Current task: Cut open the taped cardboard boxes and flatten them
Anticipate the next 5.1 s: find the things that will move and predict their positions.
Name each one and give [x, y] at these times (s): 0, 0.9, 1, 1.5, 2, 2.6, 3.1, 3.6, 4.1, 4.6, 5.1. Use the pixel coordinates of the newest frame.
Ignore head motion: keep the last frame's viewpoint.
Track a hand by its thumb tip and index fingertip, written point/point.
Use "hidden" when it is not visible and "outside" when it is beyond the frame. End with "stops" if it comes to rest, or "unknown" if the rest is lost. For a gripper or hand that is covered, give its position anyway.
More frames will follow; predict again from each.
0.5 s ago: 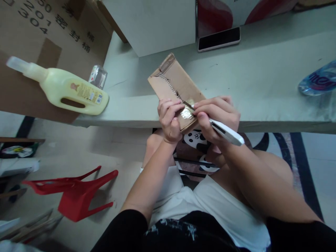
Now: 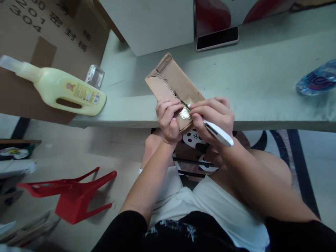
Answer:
small brown cardboard box: [174, 91] [175, 92] [175, 91] [174, 91] [174, 90] [175, 91] [175, 91] [175, 91] [178, 91] [177, 89] [182, 92]
white utility knife: [210, 126] [221, 129] [219, 129] [211, 126] [213, 122] [222, 120] [227, 125] [235, 124] [246, 128] [226, 105] [268, 97]
left hand: [175, 119]/[184, 110] [174, 117]/[183, 109] [174, 117]/[184, 109] [175, 117]/[184, 110] [176, 118]/[184, 111] [175, 117]/[184, 111] [176, 117]/[184, 111] [176, 117]/[183, 111] [178, 118]/[184, 112] [179, 116]/[186, 112] [194, 123]/[172, 94]
right hand: [194, 113]/[192, 118] [201, 112]/[197, 120] [199, 113]/[196, 120] [191, 113]/[189, 118] [196, 110]/[192, 117] [199, 108]/[196, 117] [203, 109]/[199, 120] [207, 108]/[204, 120] [209, 110]/[207, 122] [194, 101]/[204, 114] [259, 79]/[221, 94]

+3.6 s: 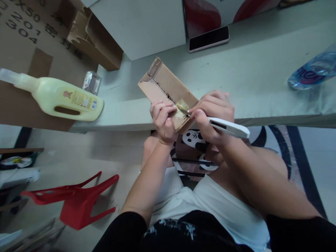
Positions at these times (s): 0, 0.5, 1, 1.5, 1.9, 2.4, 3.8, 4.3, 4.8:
small brown cardboard box: [167, 94] [170, 94] [169, 91] [173, 94] [169, 96] [160, 86] [161, 92] [167, 94] [154, 113]
white utility knife: [219, 124] [229, 128] [210, 107] [248, 97] [217, 94] [217, 94] [229, 88] stops
left hand: [169, 118]/[177, 113] [171, 120]/[178, 113] [172, 118]/[179, 114] [187, 124]/[164, 97] [167, 121]/[149, 103] [141, 114]/[131, 109] [138, 110]/[140, 104] [138, 121]/[139, 118] [115, 109]/[126, 105]
right hand: [197, 109]/[196, 121] [198, 111]/[198, 122] [184, 103]/[196, 115] [240, 80]/[209, 95] [208, 104]/[205, 92] [207, 102]/[203, 102] [183, 108]/[186, 84] [192, 96]/[189, 92] [196, 100]/[193, 86]

